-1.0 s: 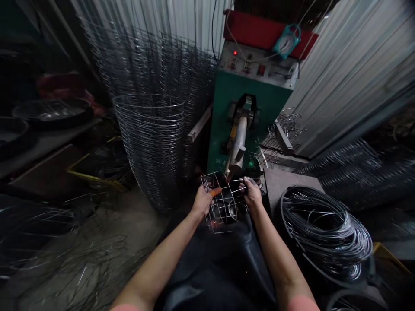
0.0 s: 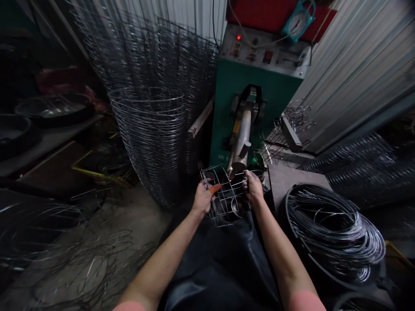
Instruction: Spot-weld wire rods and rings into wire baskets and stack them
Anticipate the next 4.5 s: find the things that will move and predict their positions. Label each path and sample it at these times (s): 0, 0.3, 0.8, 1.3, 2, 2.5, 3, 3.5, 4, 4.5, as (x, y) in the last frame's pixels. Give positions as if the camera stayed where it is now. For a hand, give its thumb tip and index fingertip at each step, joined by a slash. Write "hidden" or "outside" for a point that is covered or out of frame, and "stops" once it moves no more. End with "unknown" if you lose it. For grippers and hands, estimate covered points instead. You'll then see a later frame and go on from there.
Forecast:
wire basket with arched handle: (224, 195) (223, 194) (223, 191) (223, 191) (224, 193) (219, 194) (212, 231) (226, 299) (200, 299) (201, 272)
left hand: (221, 184)/(210, 180) (222, 182)/(210, 178) (221, 180)/(210, 175) (222, 176)/(211, 173) (223, 176)/(212, 172) (217, 184)/(208, 177) (179, 223)/(187, 207) (172, 234)/(184, 193) (208, 191)/(210, 182) (180, 307)/(188, 285)
right hand: (245, 170)/(246, 174) (245, 169)/(246, 173) (244, 168)/(245, 171) (243, 167)/(245, 170) (243, 166)/(246, 171) (243, 176)/(242, 178) (271, 222)/(268, 208) (225, 221)/(236, 217) (245, 230)/(240, 222) (235, 223)/(223, 217)

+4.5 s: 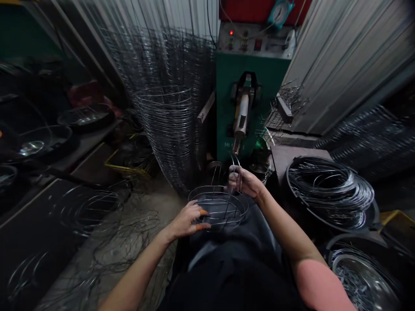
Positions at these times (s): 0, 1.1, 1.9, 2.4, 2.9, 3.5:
wire basket with arched handle: (219, 204) (220, 199) (226, 220) (229, 219) (235, 211) (232, 214)
left hand: (207, 227)/(211, 217) (209, 154)/(211, 137) (220, 164)/(227, 158) (223, 160)/(231, 157) (227, 156)/(233, 153) (227, 157)/(232, 154)
right hand: (239, 167)/(232, 170) (253, 165)/(246, 160) (245, 167)/(241, 161) (247, 165)/(241, 159) (248, 159)/(244, 156) (247, 159)/(242, 157)

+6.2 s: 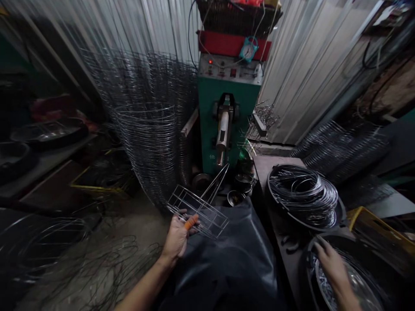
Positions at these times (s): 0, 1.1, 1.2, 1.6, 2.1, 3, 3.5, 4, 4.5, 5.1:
wire basket with arched handle: (200, 209) (199, 203) (199, 203) (201, 201) (203, 196) (202, 187) (201, 188) (202, 195) (200, 198) (202, 200)
left hand: (196, 217)/(185, 212) (197, 208)/(188, 203) (197, 209)/(188, 202) (198, 205)/(189, 198) (198, 196)/(190, 192) (200, 186)/(191, 184) (199, 184)/(189, 182) (199, 233)/(205, 212) (194, 225)/(188, 202) (191, 200)/(189, 202)

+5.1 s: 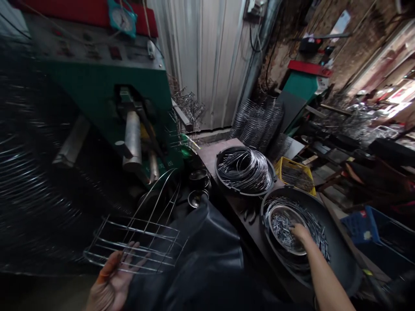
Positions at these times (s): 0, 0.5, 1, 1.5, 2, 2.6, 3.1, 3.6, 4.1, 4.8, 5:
wire basket with arched handle: (137, 239) (139, 241) (136, 238) (140, 242) (141, 246) (144, 245) (146, 240) (148, 243) (146, 245) (134, 230) (132, 224)
left hand: (115, 254)/(114, 258) (127, 257)/(123, 256) (127, 257)/(122, 254) (134, 262)/(131, 258) (112, 267)/(93, 263) (167, 216)/(154, 204) (153, 205)/(153, 199) (171, 211)/(162, 209) (168, 209)/(161, 210) (154, 193)/(148, 194) (153, 188)/(147, 190)
right hand: (293, 228)/(290, 230) (210, 220)/(212, 221) (198, 200)/(201, 203) (167, 195)/(172, 201) (166, 197)/(172, 203) (166, 205)/(172, 211) (159, 213)/(164, 218) (168, 201)/(172, 208) (168, 199)/(172, 206) (154, 182)/(160, 189) (151, 179)/(157, 184)

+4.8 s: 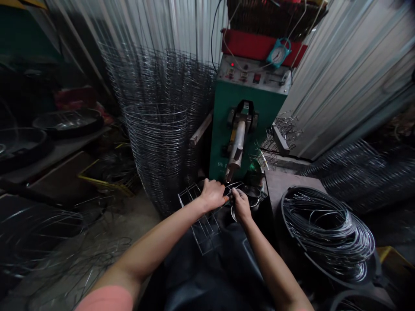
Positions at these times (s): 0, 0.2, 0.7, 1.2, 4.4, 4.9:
left hand: (229, 196)/(223, 193) (230, 191)/(223, 189) (229, 190)/(223, 189) (226, 186)/(219, 185) (169, 136)/(163, 120) unknown
right hand: (233, 188)/(232, 195) (232, 183)/(232, 190) (231, 222)/(226, 220) (226, 224)/(222, 227) unknown

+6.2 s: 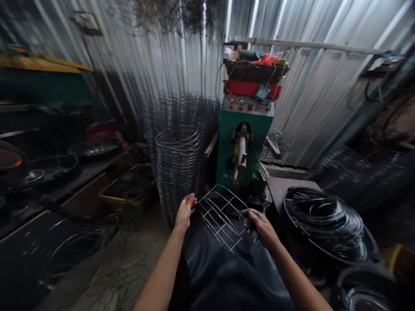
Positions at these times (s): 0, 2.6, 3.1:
round wire basket: (222, 217) hidden (229, 209)
curved wire rod: hidden (346, 199) (301, 185)
right hand: (247, 211)/(240, 212) (356, 200)/(354, 202) (306, 180)/(303, 182)

